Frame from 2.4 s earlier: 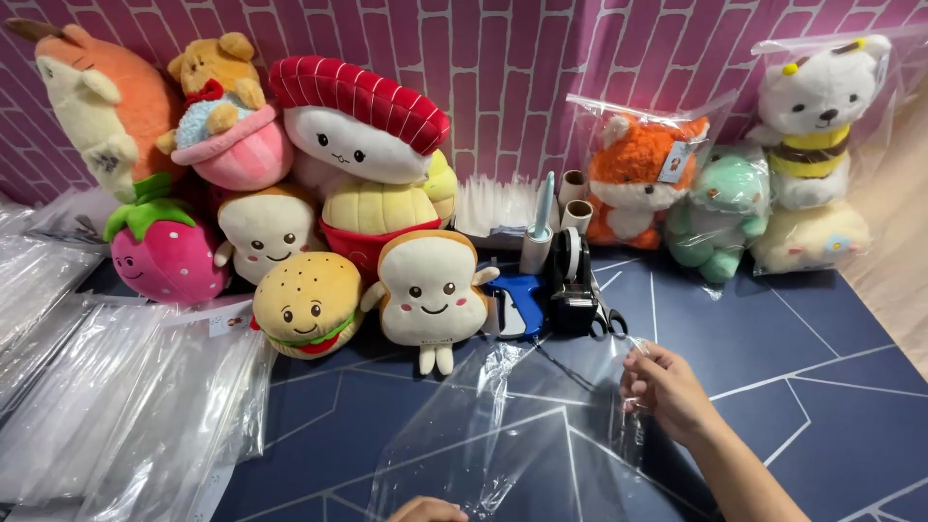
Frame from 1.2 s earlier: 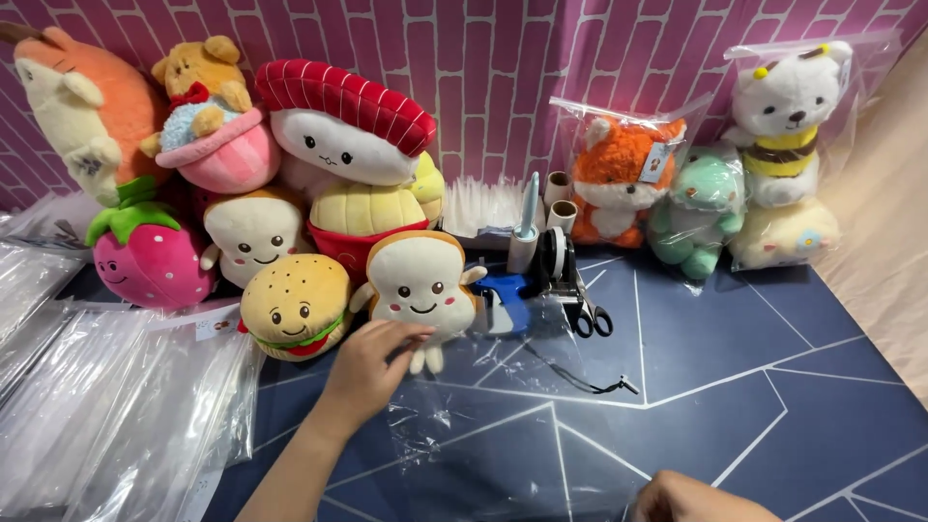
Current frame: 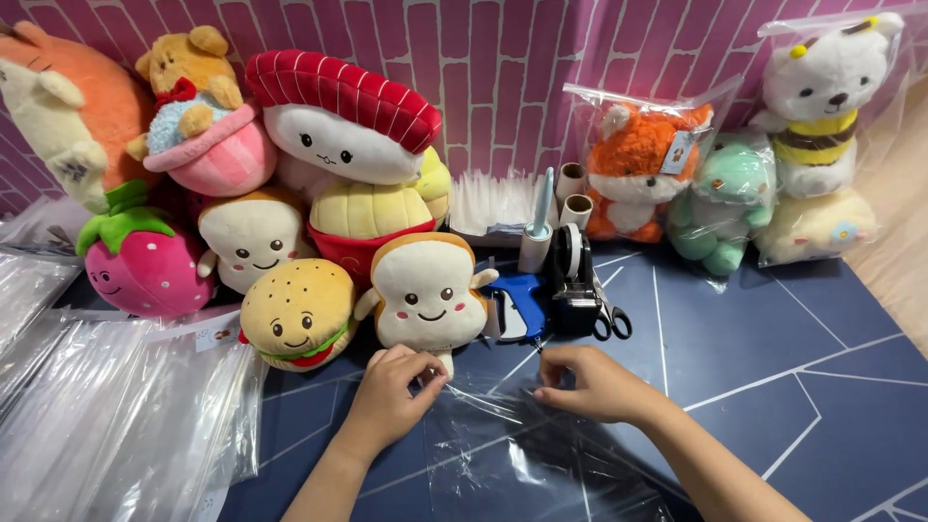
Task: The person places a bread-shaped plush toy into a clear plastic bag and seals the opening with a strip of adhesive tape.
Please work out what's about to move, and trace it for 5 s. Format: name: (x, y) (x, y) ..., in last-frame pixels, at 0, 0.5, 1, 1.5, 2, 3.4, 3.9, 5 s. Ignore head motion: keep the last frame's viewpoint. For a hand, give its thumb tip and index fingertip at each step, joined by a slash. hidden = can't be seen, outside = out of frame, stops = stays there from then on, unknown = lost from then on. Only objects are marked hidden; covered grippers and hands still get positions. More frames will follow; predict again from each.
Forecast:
clear plastic bag: (519, 461) (480, 454) (489, 456) (485, 458) (487, 458) (516, 472) (524, 476) (476, 497)
bread slice plush toy: (426, 297) (426, 297) (426, 297) (426, 297) (420, 304) (472, 287) (480, 294) (523, 393)
left hand: (446, 380)/(443, 383) (400, 382)/(400, 402) (401, 370)/(413, 382) (393, 373)/(404, 383) (392, 379)/(398, 385) (431, 396)/(436, 409) (443, 402)/(447, 413) (441, 385)/(439, 391)
right hand: (536, 394)/(554, 392) (507, 374)/(526, 393) (512, 346)/(519, 356) (493, 296)/(493, 293) (468, 320)/(478, 303) (523, 329)/(557, 284) (526, 346)/(558, 312) (577, 381)/(554, 352)

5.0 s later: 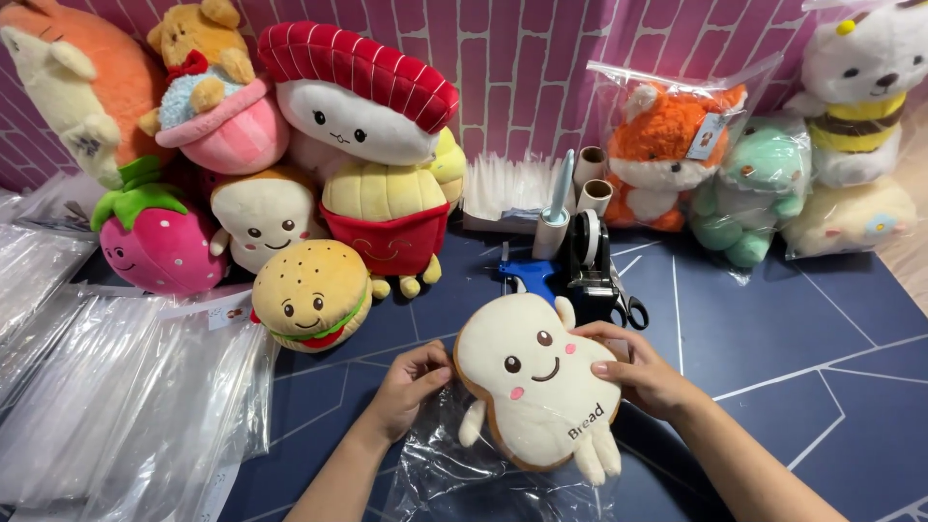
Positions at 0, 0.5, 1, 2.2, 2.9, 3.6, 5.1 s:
clear plastic bag: (486, 481) (522, 490) (547, 470) (545, 431) (593, 419) (555, 409) (509, 437)
bread slice plush toy: (536, 380) (545, 399) (521, 377) (495, 344) (535, 354) (524, 356) (506, 430)
left hand: (453, 369)/(451, 375) (464, 372)/(469, 325) (447, 356)/(458, 319) (428, 349)/(421, 312) (455, 388)/(464, 327) (441, 354)/(450, 345) (428, 346)/(435, 347)
right hand: (592, 369)/(569, 339) (596, 371)/(564, 353) (599, 325)/(576, 315) (570, 356)/(576, 366) (609, 348)/(601, 329) (583, 370)/(588, 325) (573, 372)/(564, 372)

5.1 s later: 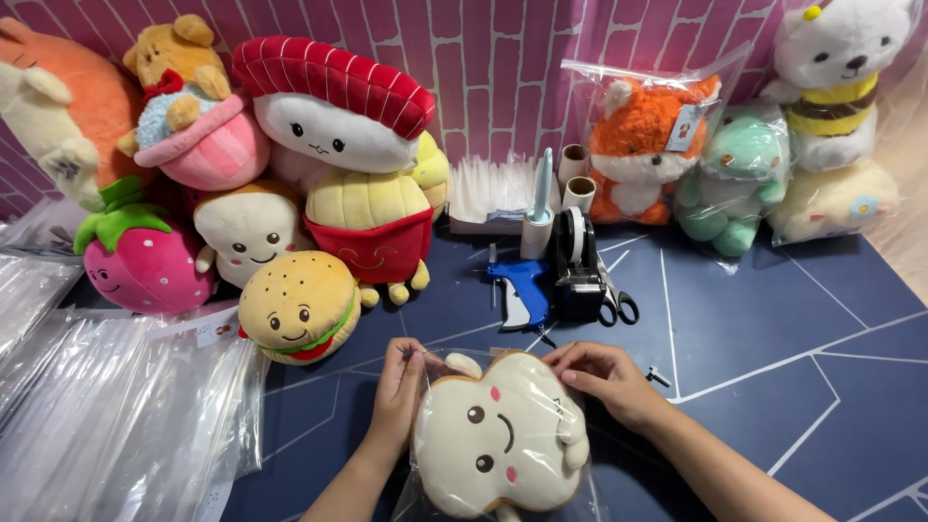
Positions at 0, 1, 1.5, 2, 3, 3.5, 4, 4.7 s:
clear plastic bag: (503, 442) (526, 427) (515, 426) (508, 418) (514, 395) (525, 375) (526, 360) (531, 357)
bread slice plush toy: (499, 435) (526, 445) (520, 442) (509, 442) (510, 410) (521, 375) (514, 372) (522, 398)
left hand: (418, 354)/(425, 355) (470, 398)/(467, 417) (460, 375)/(450, 386) (422, 360)/(422, 371) (461, 455)/(427, 320) (477, 422)/(424, 316) (482, 419)/(434, 324) (460, 369)/(454, 310)
right hand: (564, 373)/(555, 373) (562, 377)/(567, 404) (558, 357)/(554, 373) (575, 345)/(557, 346) (578, 341)/(567, 334) (585, 346)/(576, 320) (578, 378)/(575, 325) (584, 332)/(582, 332)

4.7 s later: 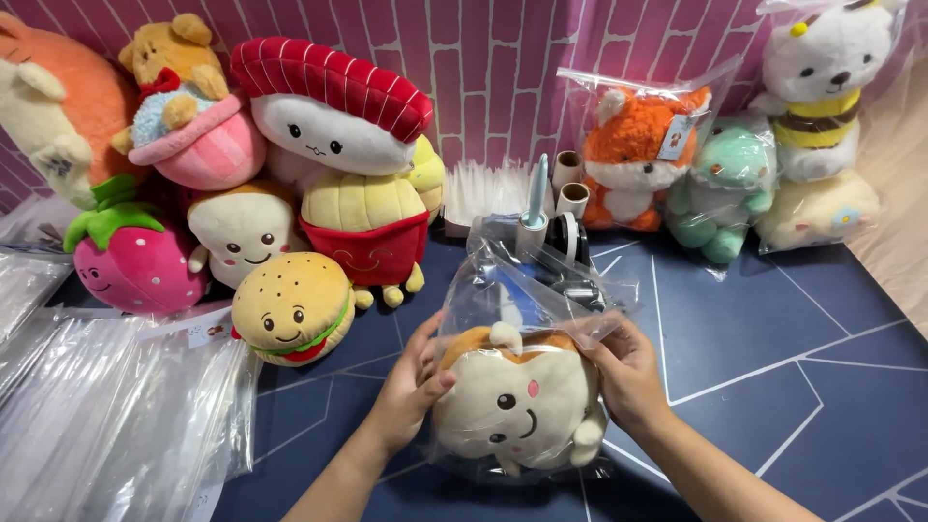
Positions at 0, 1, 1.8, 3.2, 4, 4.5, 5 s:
clear plastic bag: (525, 360) (519, 321) (536, 334) (537, 319) (534, 310) (527, 311) (525, 313)
bread slice plush toy: (516, 400) (517, 363) (522, 380) (518, 367) stops
left hand: (455, 371)/(449, 312) (461, 298)/(451, 302) (449, 312)/(463, 285) (408, 267)/(402, 252) (381, 254)/(401, 240) (381, 247)/(401, 245) (363, 242)/(375, 243)
right hand: (577, 335)/(575, 335) (552, 322)/(551, 295) (641, 285)/(623, 271) (703, 274)/(701, 269) (699, 264)/(686, 265) (699, 283)/(676, 242) (690, 266)/(682, 267)

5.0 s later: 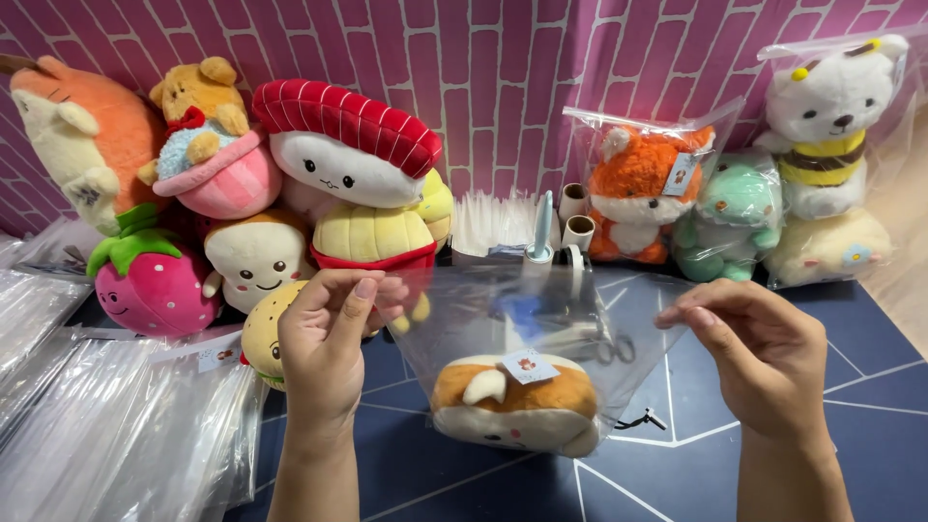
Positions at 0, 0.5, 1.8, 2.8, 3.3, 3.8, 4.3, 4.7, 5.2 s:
clear plastic bag: (525, 354) (526, 367) (533, 375) (502, 390) (480, 368) (473, 402) (486, 431) (490, 406) (488, 414)
bread slice plush toy: (516, 405) (523, 422) (527, 425) (499, 462) (468, 379) (464, 405) (470, 420) (485, 392) (483, 393)
left hand: (369, 281)/(381, 282) (366, 289)/(378, 288) (378, 302)/(387, 310) (355, 286)/(366, 299) (360, 313)/(371, 334) (344, 354)/(353, 372) (380, 401)/(386, 417) (378, 414)/(389, 371) (424, 463)/(413, 457)
right hand: (690, 312)/(682, 312) (700, 299)/(691, 306) (681, 352)/(667, 364) (623, 324)/(617, 335) (618, 363)/(598, 376) (587, 384)/(593, 409) (585, 420)/(591, 444) (619, 429)/(589, 415) (554, 458)/(540, 436)

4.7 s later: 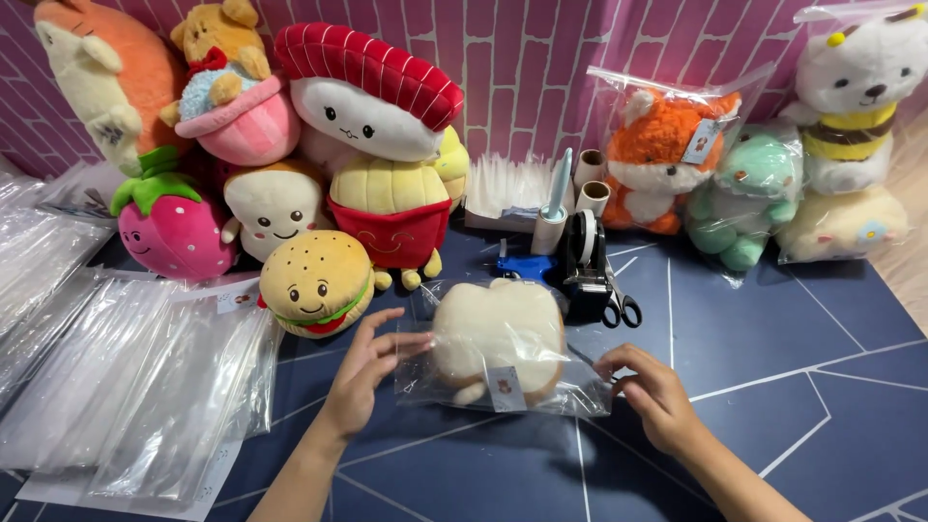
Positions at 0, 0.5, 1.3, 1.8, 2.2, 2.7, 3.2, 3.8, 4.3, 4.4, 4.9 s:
clear plastic bag: (500, 355) (497, 364) (547, 299) (547, 309) (536, 292) (533, 301) (541, 294) (540, 295) (549, 312) (549, 313) (542, 316)
bread slice plush toy: (496, 342) (493, 344) (534, 337) (536, 339) (531, 338) (524, 350) stops
left hand: (393, 356)/(403, 318) (434, 406)/(424, 400) (469, 259)/(469, 245) (467, 269)/(477, 282) (435, 277)/(454, 293) (429, 267)/(418, 265) (431, 234)/(430, 233) (423, 248)/(433, 246) (439, 279)/(453, 265) (452, 286)/(454, 266) (431, 284)/(437, 254)
right hand: (624, 382)/(595, 370) (559, 407)/(546, 386) (625, 283)/(608, 285) (607, 292)/(599, 290) (626, 283)/(590, 294) (668, 276)/(651, 263) (708, 236)/(743, 219) (712, 244)/(704, 232) (719, 251)/(692, 240) (715, 257)/(687, 241) (686, 270)/(677, 256)

